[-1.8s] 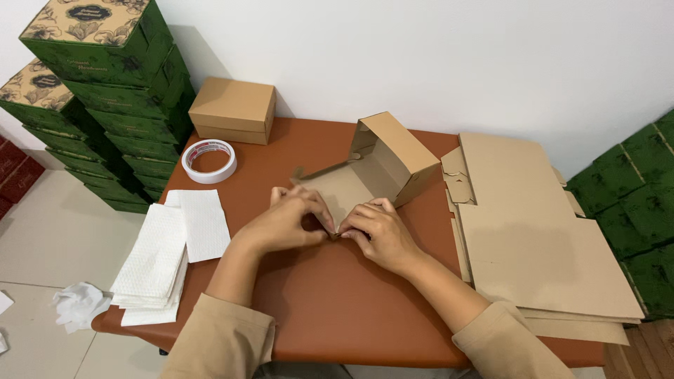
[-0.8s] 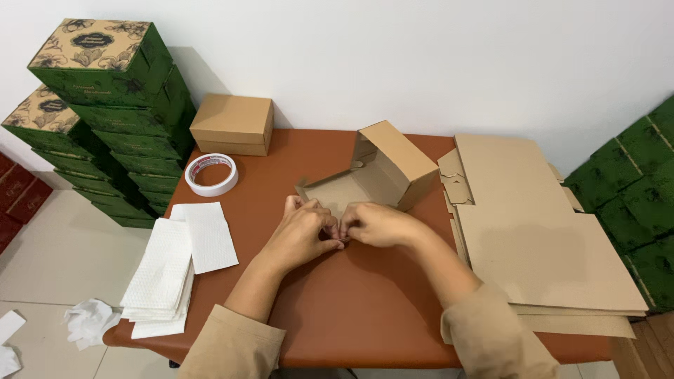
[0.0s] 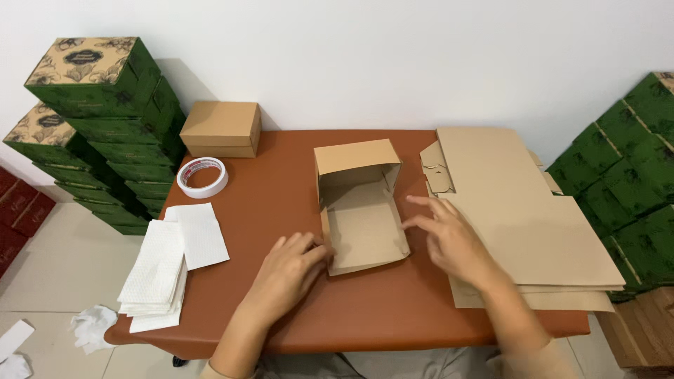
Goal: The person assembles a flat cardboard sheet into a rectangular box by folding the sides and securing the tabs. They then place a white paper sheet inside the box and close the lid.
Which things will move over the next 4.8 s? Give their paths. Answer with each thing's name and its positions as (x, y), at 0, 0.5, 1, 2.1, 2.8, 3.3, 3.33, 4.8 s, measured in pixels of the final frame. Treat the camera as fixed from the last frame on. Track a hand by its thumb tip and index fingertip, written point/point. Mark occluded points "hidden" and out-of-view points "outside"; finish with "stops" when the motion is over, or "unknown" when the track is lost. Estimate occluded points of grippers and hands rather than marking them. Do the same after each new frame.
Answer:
brown cardboard box with hinged lid: (360, 206) (356, 215) (346, 216) (345, 221) (324, 226) stops
left hand: (327, 259)/(329, 257) (346, 276)/(345, 283) (353, 290)/(353, 293) (359, 290)/(360, 292) (363, 293)/(355, 305) (359, 291)/(355, 304) (359, 290)/(355, 304) (359, 303)/(361, 295)
right hand: (432, 236)/(402, 234) (369, 296)/(372, 298) (379, 293)/(383, 298) (375, 291)/(368, 284) (377, 290)/(366, 284) (376, 290)/(367, 286) (376, 290)/(366, 286) (359, 288)/(368, 295)

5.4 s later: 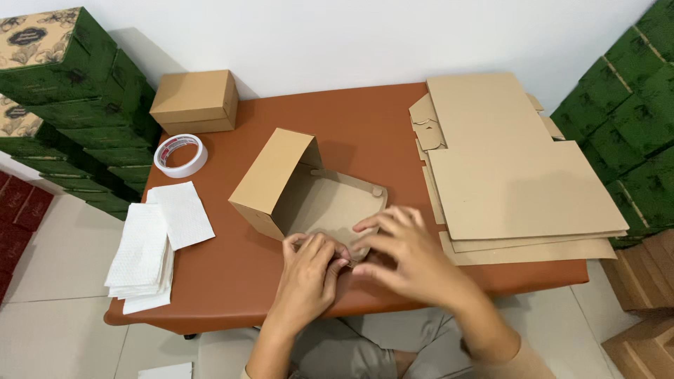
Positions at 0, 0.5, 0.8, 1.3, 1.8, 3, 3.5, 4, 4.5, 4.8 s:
brown cardboard box with hinged lid: (307, 197) (311, 199) (312, 194) (318, 179) (318, 174) (316, 163) (316, 163) (316, 163) (319, 170) (320, 185)
white paper sheet: (186, 215) (186, 215) (186, 215) (186, 215) (186, 215) (273, 185) (326, 196) (327, 217) stops
left hand: (339, 255)/(342, 262) (332, 251)/(332, 245) (292, 215)/(281, 183) (322, 265)/(304, 227) (287, 164)/(257, 139) (237, 183)/(234, 176) (286, 202)/(280, 197) (285, 210)/(288, 199) (269, 161)/(268, 155) (263, 191)/(269, 165)
right hand: (352, 269)/(351, 253) (367, 250)/(358, 252) (385, 234)/(377, 227) (367, 158)/(370, 112) (349, 137)/(365, 66) (338, 175)/(340, 103) (355, 184)/(348, 173) (352, 203)/(344, 195) (358, 155)/(369, 130) (369, 172)/(359, 147)

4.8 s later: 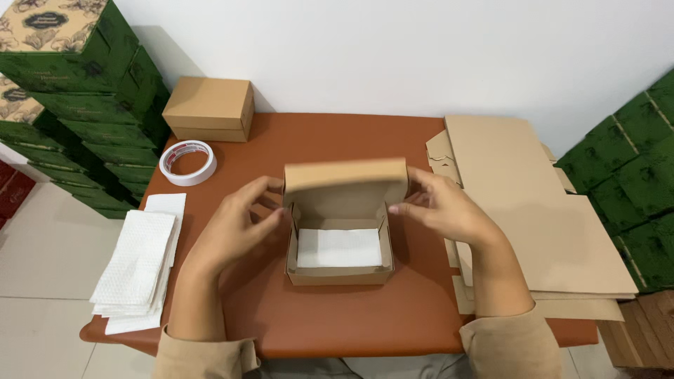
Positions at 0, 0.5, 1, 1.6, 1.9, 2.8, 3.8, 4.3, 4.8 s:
brown cardboard box with hinged lid: (342, 219) (344, 238) (349, 252) (344, 269) (346, 267) (345, 267) (339, 255) (343, 289) hidden
left hand: (280, 217)/(289, 190) (282, 223)/(292, 218) (289, 280)/(301, 241) (304, 323)/(305, 286) (303, 315)/(298, 284) (320, 312)/(306, 290) (299, 305)/(304, 290) (285, 318)/(285, 300) (250, 293)/(247, 306)
right hand: (393, 210)/(385, 183) (402, 226)/(385, 208) (421, 272)/(380, 222) (403, 287)/(377, 254) (398, 294)/(379, 263) (374, 302)/(378, 274) (369, 317)/(364, 283) (367, 347)/(380, 318) unknown

